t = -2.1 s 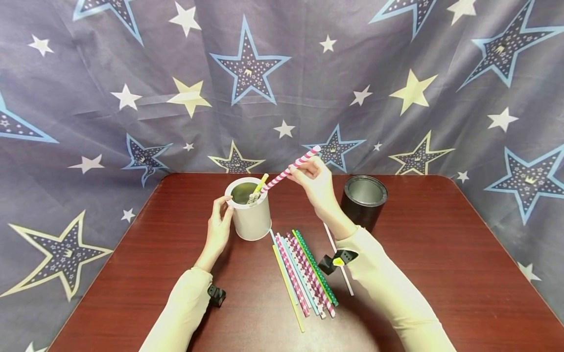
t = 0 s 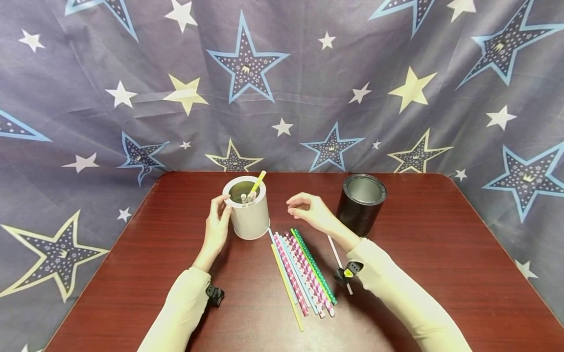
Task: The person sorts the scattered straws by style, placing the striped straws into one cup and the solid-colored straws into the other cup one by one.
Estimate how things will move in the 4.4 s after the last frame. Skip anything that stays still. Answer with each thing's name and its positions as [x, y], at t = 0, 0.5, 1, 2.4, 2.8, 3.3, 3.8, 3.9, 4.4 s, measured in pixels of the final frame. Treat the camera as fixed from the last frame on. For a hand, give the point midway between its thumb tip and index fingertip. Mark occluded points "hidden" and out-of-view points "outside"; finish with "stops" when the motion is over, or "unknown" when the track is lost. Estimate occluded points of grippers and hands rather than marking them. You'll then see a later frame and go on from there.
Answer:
right hand: [282, 206] [288, 220] [294, 230] [300, 249] stops

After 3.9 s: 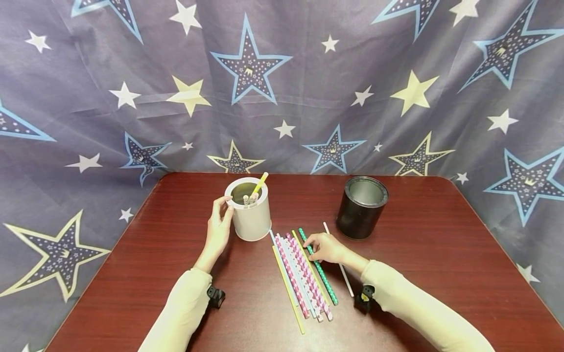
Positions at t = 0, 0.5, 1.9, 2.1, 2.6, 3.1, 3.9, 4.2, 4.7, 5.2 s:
green polka-dot straw: [318, 266] [318, 264] [310, 246] [308, 243] [301, 232] [297, 219] [296, 197] [296, 187] [293, 176] [281, 177]
right hand: [301, 252] [301, 248] [298, 229] [296, 225] [292, 217] [292, 207] [297, 187] [299, 181] [294, 172] [280, 173]

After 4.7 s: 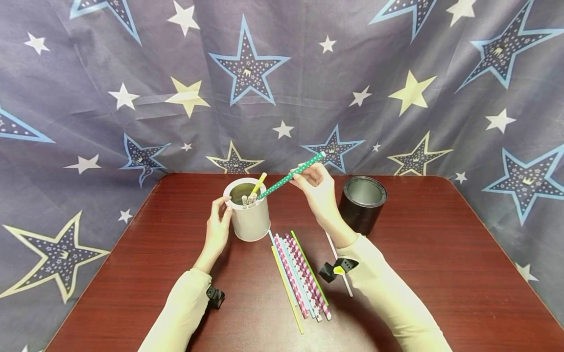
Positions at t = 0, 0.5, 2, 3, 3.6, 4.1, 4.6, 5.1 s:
green polka-dot straw: [292, 176] [280, 177] [261, 187] stops
right hand: [293, 173] [279, 173] [282, 210] [290, 239] [294, 249] [296, 253] [296, 255] [295, 259]

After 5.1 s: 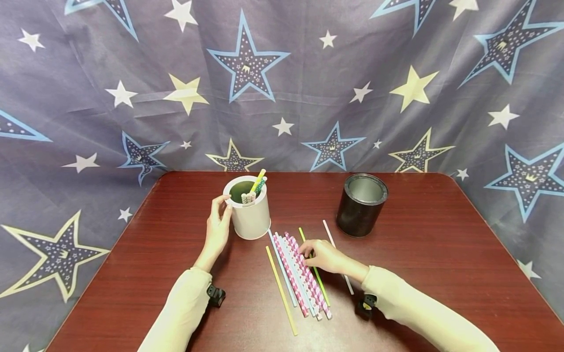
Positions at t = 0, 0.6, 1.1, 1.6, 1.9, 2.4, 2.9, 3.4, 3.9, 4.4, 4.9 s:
pink and white striped straw: [310, 277] [313, 276] [314, 276] [313, 272] [312, 267] [310, 257] [306, 243] [302, 228] [305, 202] [301, 188] [298, 172]
right hand: [295, 257] [295, 258] [298, 257] [299, 251] [299, 245] [300, 236] [299, 224] [297, 211] [301, 194] [302, 181] [300, 169]

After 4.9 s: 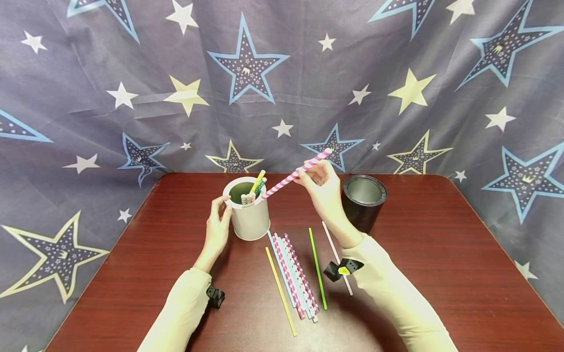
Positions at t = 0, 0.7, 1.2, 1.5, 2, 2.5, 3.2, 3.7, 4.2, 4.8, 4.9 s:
pink and white striped straw: [298, 173] [276, 174] [258, 182] stops
right hand: [300, 171] [274, 172] [266, 181] [273, 194] [279, 222] [286, 240] [289, 251] [289, 256] stops

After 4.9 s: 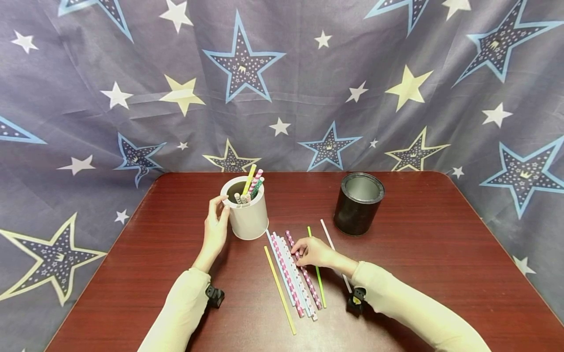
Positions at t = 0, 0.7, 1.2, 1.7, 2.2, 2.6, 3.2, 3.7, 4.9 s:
magenta polka-dot straw: [303, 270] [304, 268] [304, 266] [304, 262] [303, 251] [300, 241] [299, 225] [299, 212] [289, 179]
right hand: [290, 259] [289, 257] [290, 254] [292, 247] [294, 235] [294, 228] [295, 216] [296, 204] [286, 176]

